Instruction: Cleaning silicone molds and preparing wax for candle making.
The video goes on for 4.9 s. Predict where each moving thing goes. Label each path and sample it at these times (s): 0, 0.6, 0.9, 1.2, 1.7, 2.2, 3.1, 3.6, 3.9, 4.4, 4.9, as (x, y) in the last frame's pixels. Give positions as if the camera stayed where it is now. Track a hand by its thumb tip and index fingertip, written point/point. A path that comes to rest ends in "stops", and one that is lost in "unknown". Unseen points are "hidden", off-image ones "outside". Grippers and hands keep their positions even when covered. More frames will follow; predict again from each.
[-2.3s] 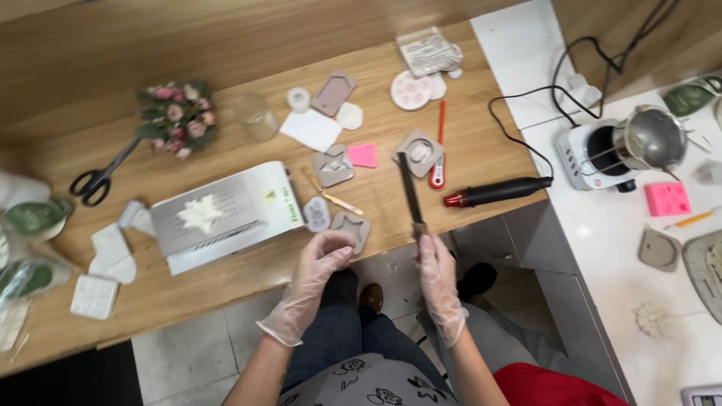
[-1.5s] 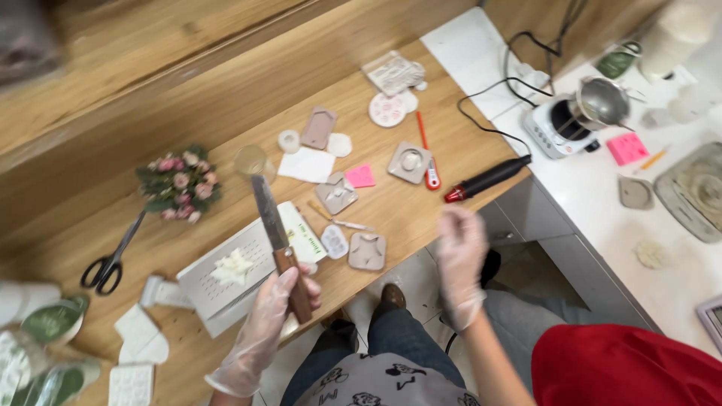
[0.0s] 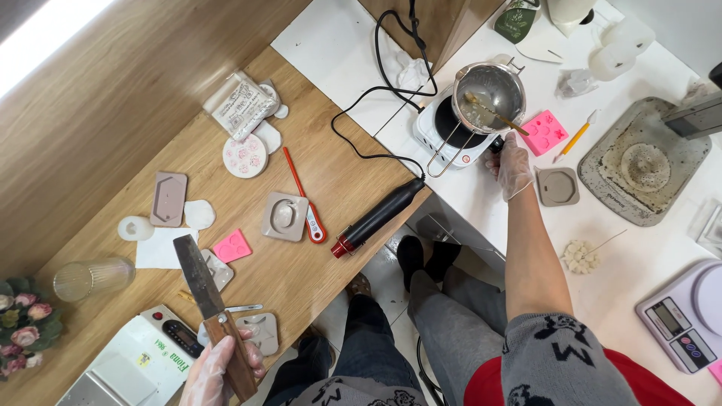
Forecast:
wooden-handled knife: (215, 316) (215, 315) (218, 316) (219, 318) (217, 319) (219, 317) (230, 320) (230, 317) (231, 319) (212, 319) outside
steel melting pot: (490, 97) (490, 97) (490, 97) (482, 110) (485, 100) stops
thin black power cord with plug: (372, 89) (372, 89) (372, 89) (372, 89) (372, 89) (372, 89) (354, 105) (340, 96) (315, 24) (363, 94) (356, 86)
left hand: (225, 338)/(248, 334) (227, 335)/(250, 330) (231, 336)/(254, 332) (231, 337)/(253, 332) (229, 337)/(255, 332) (236, 334)/(257, 328) (244, 339)/(264, 332) (245, 335)/(266, 328) (248, 339)/(267, 331) (229, 338)/(251, 329) outside
right hand: (515, 132)/(496, 148) (522, 136)/(494, 152) (474, 153)/(449, 150) (433, 172)/(427, 167) (473, 172)/(437, 176) (432, 59)/(455, 45) (367, 78)/(368, 69) (370, 78)/(372, 66) (332, 13)/(327, 17) (367, 46)/(406, 44) (337, 90)/(344, 62)

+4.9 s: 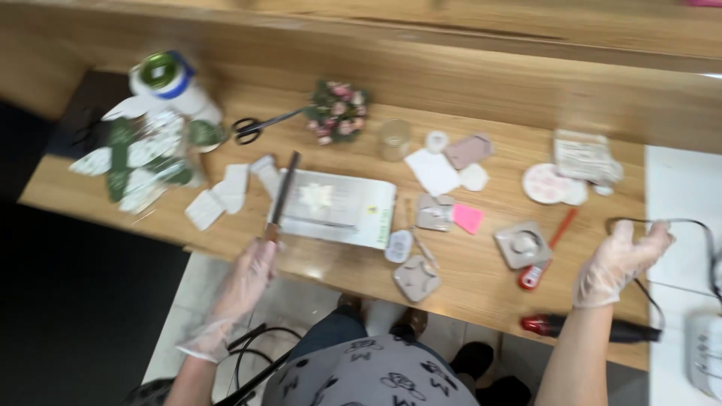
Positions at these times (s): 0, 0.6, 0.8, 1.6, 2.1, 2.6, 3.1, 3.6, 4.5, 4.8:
wooden-handled knife: (278, 214) (217, 163) (243, 159) hidden hidden hidden hidden hidden hidden hidden
thin black power cord with plug: (666, 221) (666, 221) (666, 221) (666, 221) (666, 221) (650, 266) (651, 268) (637, 265) (644, 232) (640, 233)
left hand: (270, 245)/(271, 247) (207, 179)/(200, 179) (232, 171)/(221, 171) (455, 259)/(441, 257) outside outside outside outside outside outside
right hand: (627, 224)/(657, 217) (510, 296)/(523, 281) (492, 315)/(508, 297) outside outside outside outside outside outside outside

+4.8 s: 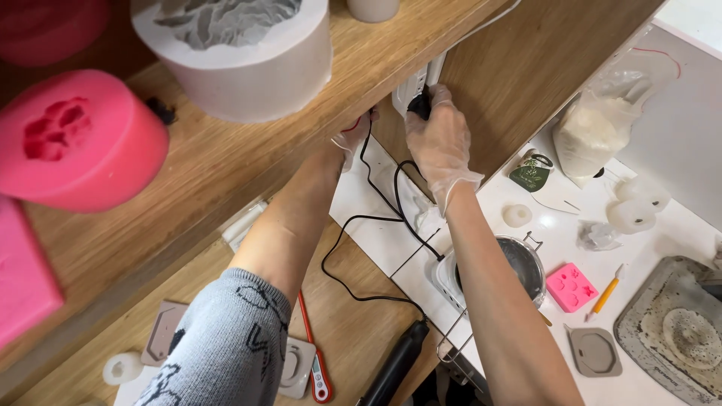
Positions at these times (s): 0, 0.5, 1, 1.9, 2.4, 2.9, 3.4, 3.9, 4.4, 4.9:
thin black power cord with plug: (384, 209) (379, 202) (372, 201) (376, 194) (382, 192) (379, 198) (378, 200) (382, 199) (384, 197) (381, 207)
left hand: (360, 90)/(358, 98) (348, 103)/(363, 111) (390, 123)/(391, 126) (387, 124)/(393, 130) (378, 125)/(374, 135) (382, 125)/(378, 132) (380, 128)/(371, 137) (383, 121)/(376, 130) (387, 109)/(394, 122) (378, 137)/(384, 136)
right hand: (412, 116)/(431, 91) (406, 110)/(425, 87) (406, 102)/(420, 94) (394, 101)/(408, 95) (390, 100)/(407, 85) (380, 102)/(398, 84) (377, 104)/(393, 97) (390, 105)/(404, 106) (417, 125)/(429, 111) (459, 140)/(445, 115)

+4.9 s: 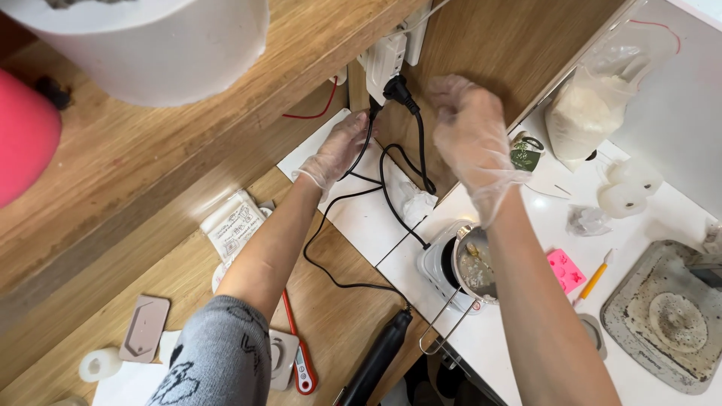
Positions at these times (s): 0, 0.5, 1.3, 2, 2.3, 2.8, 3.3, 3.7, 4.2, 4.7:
steel melting pot: (477, 264) (477, 264) (477, 264) (477, 264) (477, 264) (477, 264) (477, 264) (477, 264) (477, 264) (517, 305)
gold stirring spoon: hidden (507, 296) (507, 296) (507, 296) (507, 296) (507, 296) (507, 296) (507, 296) (507, 296) (540, 292)
thin black power cord with plug: (370, 188) (353, 205) (352, 187) (358, 191) stops
left hand: (365, 115)/(372, 114) (338, 237)/(340, 222) (355, 191)/(343, 197) (391, 53)/(396, 57) (386, 61)/(401, 66) (327, 273)/(315, 252) (289, 341)/(289, 320) (283, 346)/(284, 329) (375, 353)/(370, 328) (440, 311)/(450, 318)
right hand: (444, 114)/(430, 88) (573, 242)/(575, 212) (570, 312)/(568, 281) (429, 126)/(439, 125) (525, 149)/(516, 135) (528, 313)/(537, 296) (492, 283)/(501, 271) (487, 278)/(501, 269) (514, 308)/(522, 297) (573, 298)/(565, 303)

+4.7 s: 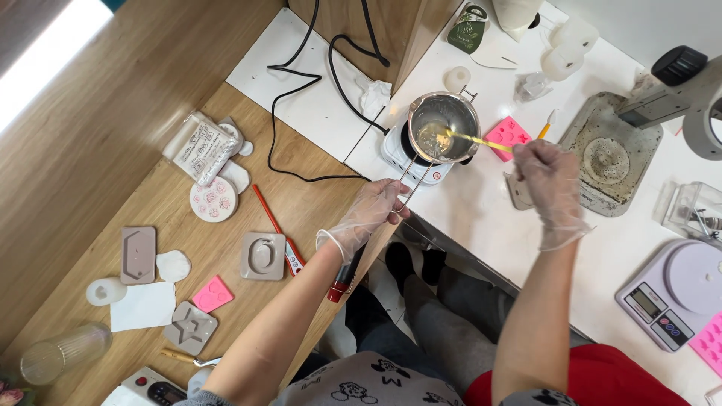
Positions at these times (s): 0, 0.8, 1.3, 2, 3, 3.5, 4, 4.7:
gold stirring spoon: (479, 140) (470, 160) (470, 146) (453, 149) (456, 159) stops
black heat gun with red nozzle: (347, 267) (347, 267) (347, 267) (347, 267) (347, 267) (354, 258) (341, 255) (351, 228)
clear plastic packet with printed label: (202, 148) (202, 148) (202, 148) (202, 148) (202, 148) (202, 148) (204, 154) (180, 181)
left hand: (398, 184)/(410, 193) (410, 200)/(411, 206) (409, 200)/(413, 204) (382, 187)/(389, 190) (272, 240)/(289, 236) (216, 395)/(230, 378) (255, 185)/(238, 162) (191, 187)/(193, 178)
right hand: (516, 149)/(510, 157) (505, 160)/(502, 167) (504, 154)/(503, 153) (474, 161)/(479, 171) (473, 189)/(468, 205) (351, 239)/(386, 224) (341, 235)/(351, 228) (333, 224)/(354, 215)

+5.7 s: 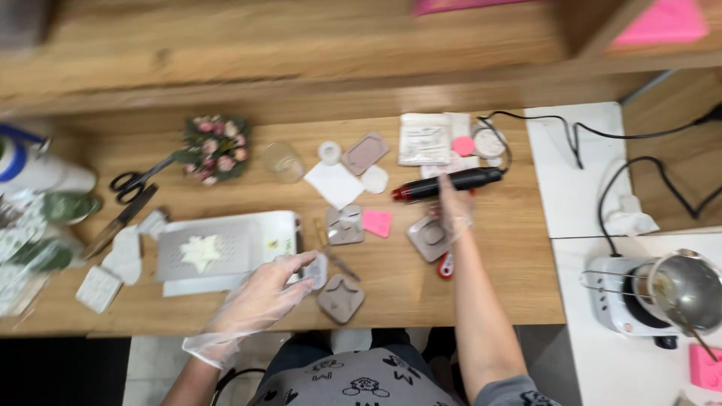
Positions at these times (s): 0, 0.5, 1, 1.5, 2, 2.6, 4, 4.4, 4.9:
black heat gun with red nozzle: (448, 184) (516, 181) stops
small gray handheld blower: (152, 222) (152, 222) (152, 222) (152, 222) (152, 222) (146, 239) (33, 312) (111, 244) (187, 202)
left hand: (307, 286)/(314, 257) (112, 382)/(136, 342) (78, 405)/(101, 365) (99, 316)/(106, 300) (166, 239)/(160, 216) (153, 249)/(143, 229) (96, 272)/(101, 257) (110, 285)/(118, 274) (170, 243)/(183, 234)
right hand: (445, 175)/(442, 193) (479, 211)/(480, 217) (395, 290)/(396, 283) (173, 366)/(181, 349) (195, 267)/(198, 247) (190, 258)/(208, 235) (132, 279)/(137, 268) (163, 224)/(173, 228) (219, 199)/(230, 193)

